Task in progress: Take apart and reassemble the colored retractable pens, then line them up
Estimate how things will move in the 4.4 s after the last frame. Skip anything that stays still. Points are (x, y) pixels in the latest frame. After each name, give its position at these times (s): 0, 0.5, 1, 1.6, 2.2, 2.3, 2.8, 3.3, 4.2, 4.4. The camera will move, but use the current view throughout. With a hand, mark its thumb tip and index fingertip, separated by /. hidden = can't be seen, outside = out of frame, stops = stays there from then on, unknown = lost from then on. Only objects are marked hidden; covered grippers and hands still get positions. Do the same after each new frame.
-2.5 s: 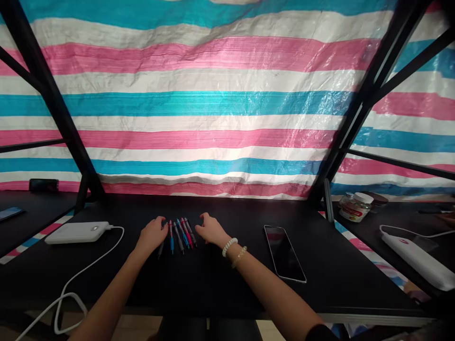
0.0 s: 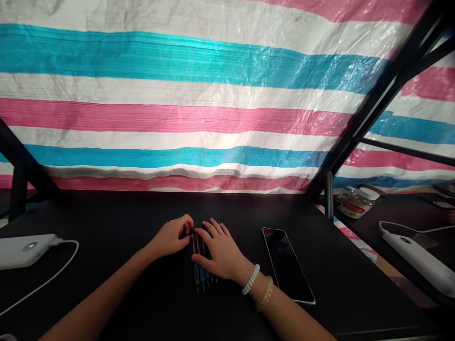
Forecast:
clear pen with grey grip: (196, 263) (196, 264) (197, 265) (197, 265) (195, 267) (195, 267) (195, 266) (195, 264) (196, 235) (197, 230)
dark grey retractable pen: (216, 262) (221, 260) (221, 260) (227, 266) (223, 263) (222, 262) (226, 268) stops
left hand: (186, 237)/(192, 231) (189, 235)/(195, 230) (190, 234)/(205, 227) (196, 234)/(208, 229) (195, 238)/(208, 232) (196, 237)/(208, 231) (193, 236)/(206, 224) (184, 242)/(196, 234) (191, 232)/(195, 238) (190, 227)/(195, 233)
right hand: (193, 258)/(195, 230) (217, 231)/(212, 218) (210, 232)/(207, 221) (214, 229)/(208, 224) (224, 232)/(215, 223) (224, 231)/(214, 222) (206, 234)/(205, 232) (204, 237)/(197, 230) (213, 225)/(204, 226) (208, 239)/(201, 235)

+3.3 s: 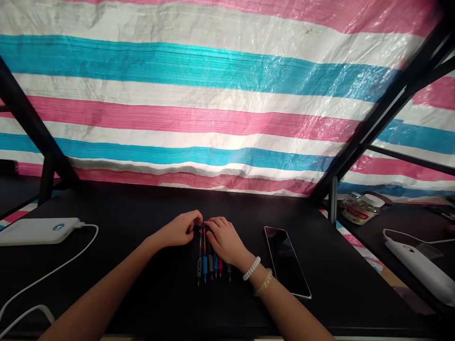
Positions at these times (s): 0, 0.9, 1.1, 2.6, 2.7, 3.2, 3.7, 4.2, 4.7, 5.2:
clear pen with grey grip: (200, 254) (203, 227) (203, 223) (205, 223) (205, 223) (208, 230) (207, 232) (205, 234) (205, 227) (204, 228)
left hand: (190, 234)/(202, 227) (199, 224)/(201, 230) (197, 220)/(202, 226) (203, 223)/(201, 232) (204, 224)/(203, 230) (208, 231)/(206, 238) (207, 231)/(201, 243) (205, 232)/(199, 242) (203, 227)/(199, 233) (202, 228)/(197, 237)
right hand: (209, 231)/(203, 224) (219, 219)/(210, 220) (214, 231)/(207, 228) (214, 225)/(212, 221) (221, 217)/(218, 218) (219, 218)/(227, 236) (218, 224)/(227, 241) (216, 229)/(225, 244) (215, 228)/(212, 231) (221, 228)/(213, 232)

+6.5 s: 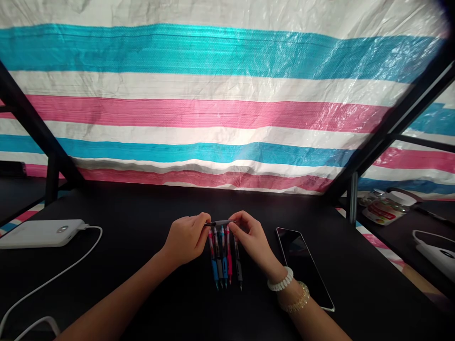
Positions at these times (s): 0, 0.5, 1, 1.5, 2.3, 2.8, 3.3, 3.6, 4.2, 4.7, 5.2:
clear pen with grey grip: (210, 224) (211, 221) (211, 221) (213, 223) (215, 224) (215, 223) (215, 220) (212, 216) (209, 213) (202, 206) (206, 209)
left hand: (208, 226)/(210, 225) (207, 224)/(211, 222) (207, 223)/(213, 221) (207, 223)/(214, 221) (209, 222)/(217, 217) (209, 224)/(214, 221) (209, 218)/(213, 218) (206, 214)/(201, 202) (197, 208)/(190, 196) (196, 206)/(193, 207) (199, 206)/(196, 212)
right hand: (228, 222)/(230, 224) (228, 221)/(230, 224) (228, 220)/(229, 224) (230, 215)/(230, 234) (225, 230)/(228, 228) (230, 225)/(227, 225) (234, 225)/(227, 222) (236, 223)/(233, 220) (238, 222)/(234, 219) (243, 216)/(240, 213) (241, 217)/(241, 215)

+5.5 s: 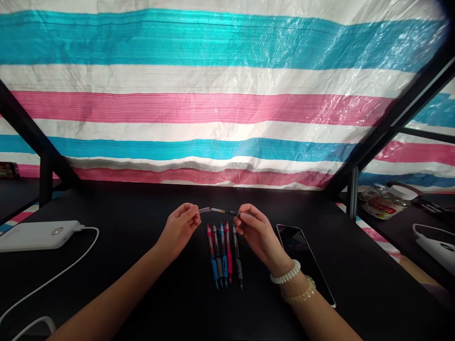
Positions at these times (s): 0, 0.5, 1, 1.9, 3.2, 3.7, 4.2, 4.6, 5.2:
left hand: (198, 206)/(195, 211) (200, 208)/(197, 212) (206, 214)/(201, 215) (203, 211)/(197, 211) (203, 212)/(197, 209) (205, 217)/(197, 215) (203, 216)/(197, 213) (198, 207)/(196, 206) (200, 210)/(196, 210)
right hand: (240, 214)/(243, 213) (239, 214)/(241, 213) (235, 216)/(236, 213) (234, 215)/(234, 217) (229, 221)/(228, 216) (234, 219)/(232, 232) (230, 217)/(233, 236) (230, 220)/(228, 222) (226, 224)/(227, 229)

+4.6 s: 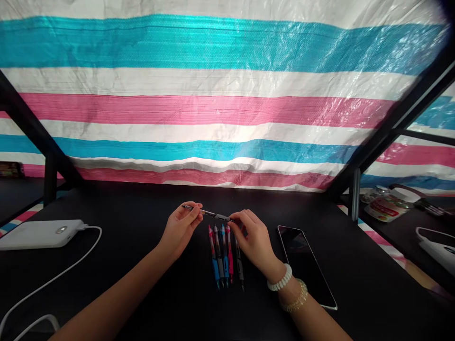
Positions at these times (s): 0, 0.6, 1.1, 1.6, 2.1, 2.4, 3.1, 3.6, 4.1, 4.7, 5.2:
clear pen with grey grip: (209, 213) (208, 217) (208, 218) (207, 219) (203, 222) (202, 233) (201, 238) (201, 239) (201, 236) (198, 239) (177, 237)
left hand: (200, 207)/(197, 207) (202, 211)/(198, 210) (201, 211)/(197, 210) (201, 213)/(196, 212) (199, 206)/(192, 192) (202, 208)/(200, 196) (206, 212)/(203, 202) (206, 212)/(202, 203) (206, 212)/(202, 201) (206, 213)/(203, 207) (191, 212)/(190, 204)
right hand: (231, 221)/(229, 222) (227, 225)/(228, 229) (232, 221)/(237, 237) (229, 222)/(240, 239) (217, 237)/(224, 256) (217, 238)/(229, 256) (224, 230)/(227, 249) (224, 228)/(226, 248) (225, 229)/(228, 249) (224, 229)/(232, 249) (225, 229)/(228, 248)

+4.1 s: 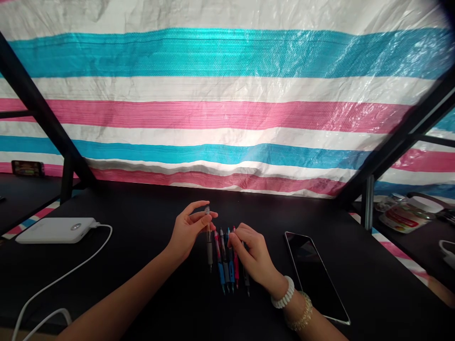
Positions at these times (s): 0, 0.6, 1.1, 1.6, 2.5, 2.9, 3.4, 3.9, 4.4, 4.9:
clear pen with grey grip: (209, 239) (205, 242) (184, 239) (165, 240) stops
pink-topped pen with light blue grip: (220, 262) (220, 262) (220, 262) (220, 262) (224, 257) (219, 227) (218, 234) (216, 239) (220, 227) (219, 228)
left hand: (213, 215)/(209, 204) (213, 216)/(210, 210) (198, 214)/(197, 207) (175, 221)/(173, 215) (216, 240)/(221, 246) (212, 225)/(218, 227) (216, 231)/(215, 240) (210, 238)/(208, 251) (217, 228)/(220, 227) (217, 226)/(219, 228)
right hand: (231, 232)/(234, 253) (231, 233)/(238, 253) (232, 232)/(234, 252) (230, 234)/(232, 251) (243, 217)/(236, 227) (229, 234)/(222, 235) (234, 238)/(230, 243) (234, 239)/(229, 244) (240, 218)/(243, 240) (236, 221)/(241, 239)

